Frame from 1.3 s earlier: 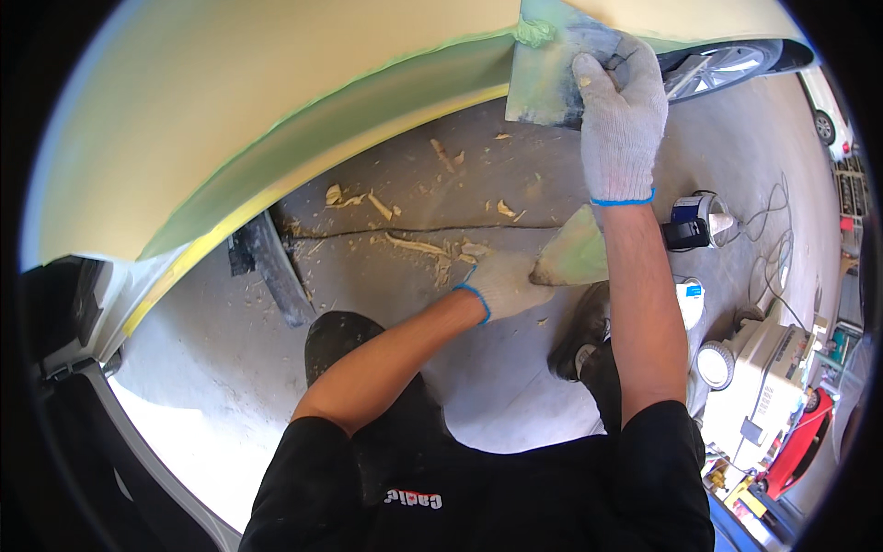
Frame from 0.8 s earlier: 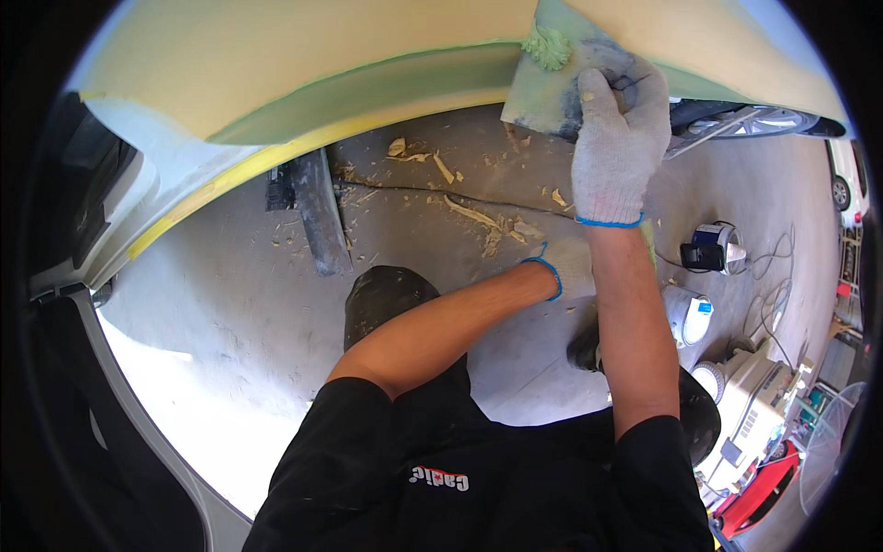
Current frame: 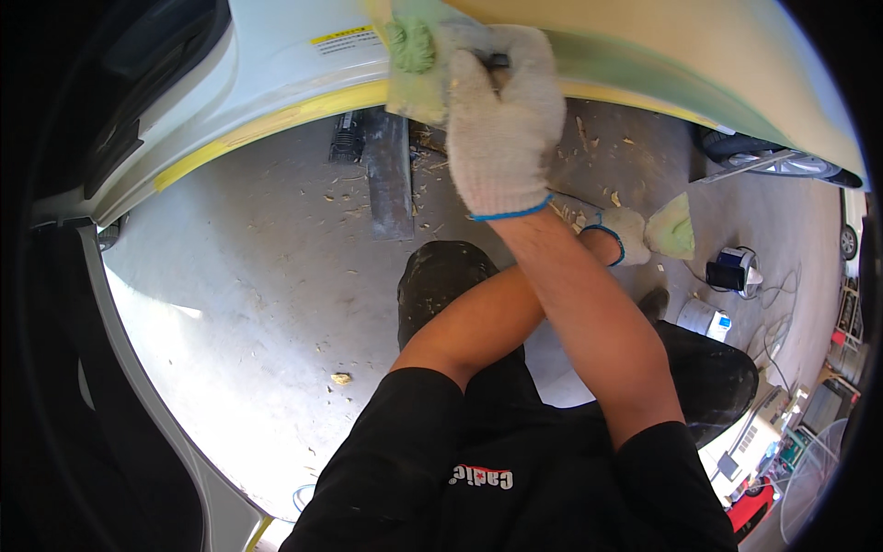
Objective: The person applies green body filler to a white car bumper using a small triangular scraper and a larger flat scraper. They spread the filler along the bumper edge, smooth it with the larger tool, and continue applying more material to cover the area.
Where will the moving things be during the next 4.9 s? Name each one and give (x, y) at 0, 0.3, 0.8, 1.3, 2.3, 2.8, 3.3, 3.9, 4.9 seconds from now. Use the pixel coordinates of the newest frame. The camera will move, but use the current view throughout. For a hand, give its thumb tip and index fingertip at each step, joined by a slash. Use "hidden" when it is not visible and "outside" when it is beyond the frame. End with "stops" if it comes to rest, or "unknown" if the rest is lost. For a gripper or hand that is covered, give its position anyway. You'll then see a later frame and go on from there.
triangular scraper with handle: (669, 229) (674, 227) (700, 216) (767, 269) (771, 227) hidden hidden hidden hidden
flat rectangular scraper: (428, 62) (377, 125) (857, 357) (846, 332) (783, 292) hidden hidden hidden hidden
left hand: (642, 255)/(633, 244) (646, 257)/(633, 247) (692, 287)/(682, 273) (744, 327)/(741, 301) (772, 286)/(764, 274) unknown
right hand: (456, 61)/(461, 41) (420, 135)/(427, 104) (841, 384)/(856, 373) (836, 366)/(854, 339) (793, 293)/(786, 276) unknown

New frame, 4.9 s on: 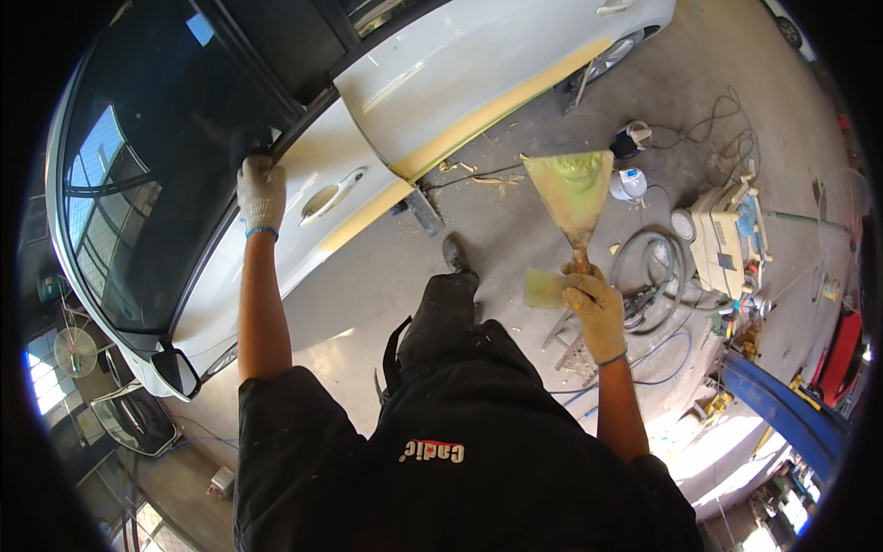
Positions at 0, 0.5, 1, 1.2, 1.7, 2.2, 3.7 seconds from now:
triangular scraper with handle: (573, 200) (444, 321) (330, 352) (316, 333) (219, 268) (218, 274) (216, 259)
flat rectangular scraper: (546, 290) (438, 425) (342, 407) (316, 383) (420, 268) (407, 196) (397, 210)
left hand: (281, 169)/(266, 161) (466, 397)/(482, 350) (321, 379)/(311, 363) (309, 365)/(301, 343) (233, 275)/(229, 272) (224, 266)/(216, 272) (219, 257)/(220, 264)
right hand: (567, 293)/(563, 280) (464, 425)/(454, 415) (357, 402)/(346, 377) (334, 384)/(326, 361) (430, 272)/(433, 257) (406, 203)/(408, 196) (393, 213)/(396, 210)

